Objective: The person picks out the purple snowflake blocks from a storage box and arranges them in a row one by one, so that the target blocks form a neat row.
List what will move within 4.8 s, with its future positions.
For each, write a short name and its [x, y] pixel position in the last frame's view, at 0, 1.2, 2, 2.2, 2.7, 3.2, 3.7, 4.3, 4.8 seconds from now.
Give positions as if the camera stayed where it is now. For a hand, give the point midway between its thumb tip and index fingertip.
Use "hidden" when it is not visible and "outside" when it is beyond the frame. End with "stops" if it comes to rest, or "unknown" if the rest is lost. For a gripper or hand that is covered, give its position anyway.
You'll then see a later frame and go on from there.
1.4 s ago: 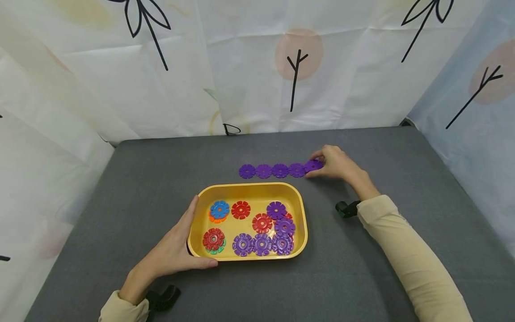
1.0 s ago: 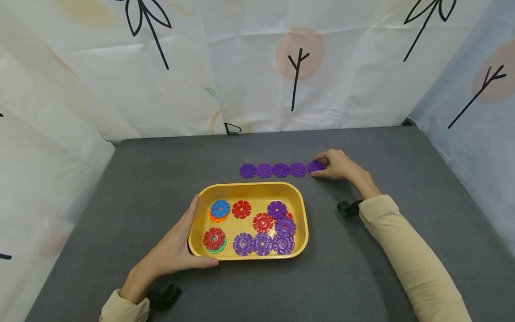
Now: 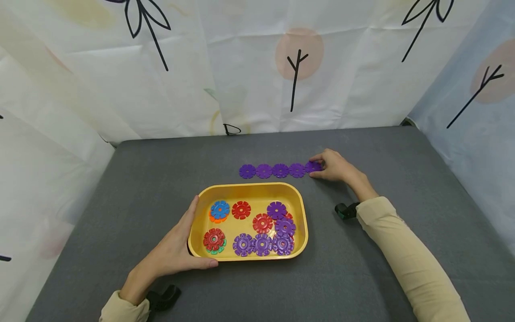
purple snowflake block: [243, 244] [243, 244] [244, 245] [241, 244] [234, 227] [236, 228] [232, 227] [235, 222] [233, 209]
right hand: [309, 168] [234, 189] [237, 249] [236, 249] [230, 233] [232, 232] [227, 233] [229, 228] [227, 214]

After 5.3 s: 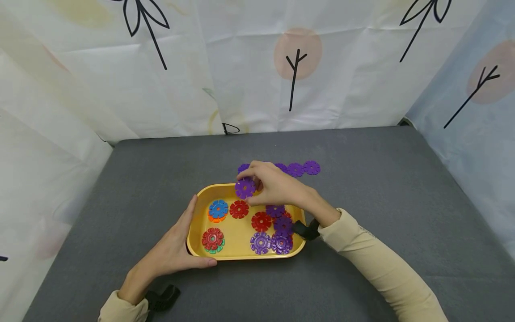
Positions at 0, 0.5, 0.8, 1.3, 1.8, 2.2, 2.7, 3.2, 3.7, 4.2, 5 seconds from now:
purple snowflake block: [245, 188] [281, 167] [308, 162] [331, 166] [329, 168] [326, 168] [322, 168] stops
purple snowflake block: [260, 243] [260, 243] [260, 243] [260, 243] [260, 243] [260, 243] [260, 243] [260, 243] [260, 243] [260, 243] [246, 237]
right hand: [240, 193] [277, 170] [304, 163] [326, 167] [326, 168] [324, 168] [319, 169] [301, 165] [262, 183] [239, 213] [242, 238]

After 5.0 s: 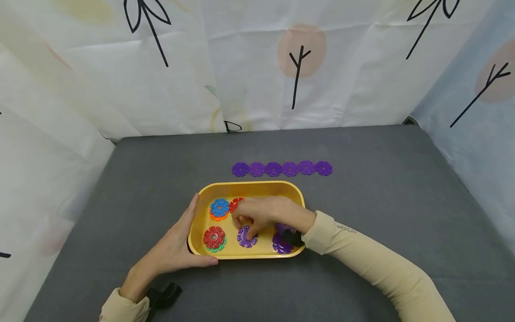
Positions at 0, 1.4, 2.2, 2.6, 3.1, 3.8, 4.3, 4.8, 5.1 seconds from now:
purple snowflake block: [247, 236] [239, 231] [250, 186] [284, 168] [326, 162] [343, 167] [342, 168] [338, 168] [336, 168]
right hand: [243, 238] [235, 237] [245, 191] [281, 171] [322, 163] [341, 169] [339, 169] [336, 170] [334, 169]

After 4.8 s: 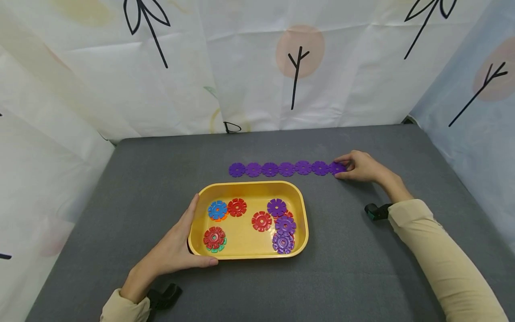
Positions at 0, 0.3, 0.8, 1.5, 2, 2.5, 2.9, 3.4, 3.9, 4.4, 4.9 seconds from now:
purple snowflake block: [277, 207] [277, 207] [277, 207] [277, 207] [282, 214] [278, 221] [275, 223] [274, 223] [268, 213] [278, 188] [299, 172]
right hand: [335, 169] [333, 169] [326, 163] [270, 199] [277, 222] [274, 227] [270, 229] [270, 230] [263, 218] [273, 193] [296, 175]

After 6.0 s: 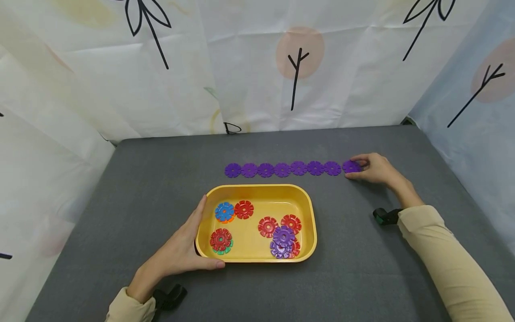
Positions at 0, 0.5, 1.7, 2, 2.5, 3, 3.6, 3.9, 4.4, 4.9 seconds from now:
purple snowflake block: [284, 236] [284, 236] [284, 236] [284, 236] [284, 236] [279, 235] [274, 234] [272, 231] [288, 200] [324, 172]
right hand: [349, 167] [348, 168] [316, 169] [296, 188] [272, 232] [272, 242] [267, 239] [266, 235] [281, 205] [319, 174]

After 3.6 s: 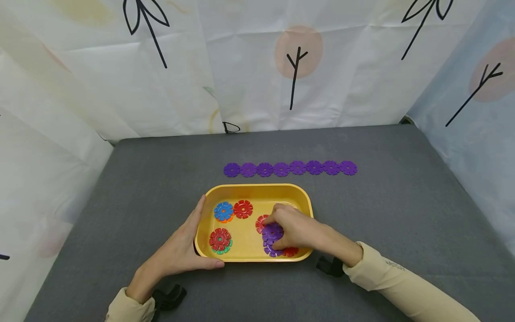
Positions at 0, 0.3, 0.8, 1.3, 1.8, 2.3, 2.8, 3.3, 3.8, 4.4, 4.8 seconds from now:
purple snowflake block: [273, 233] [271, 231] [287, 199] [323, 171] [361, 162] [368, 167] stops
right hand: [266, 239] [265, 235] [280, 205] [317, 173] [356, 162] [366, 164] [363, 166] [363, 166] [349, 162] [284, 202] [266, 237]

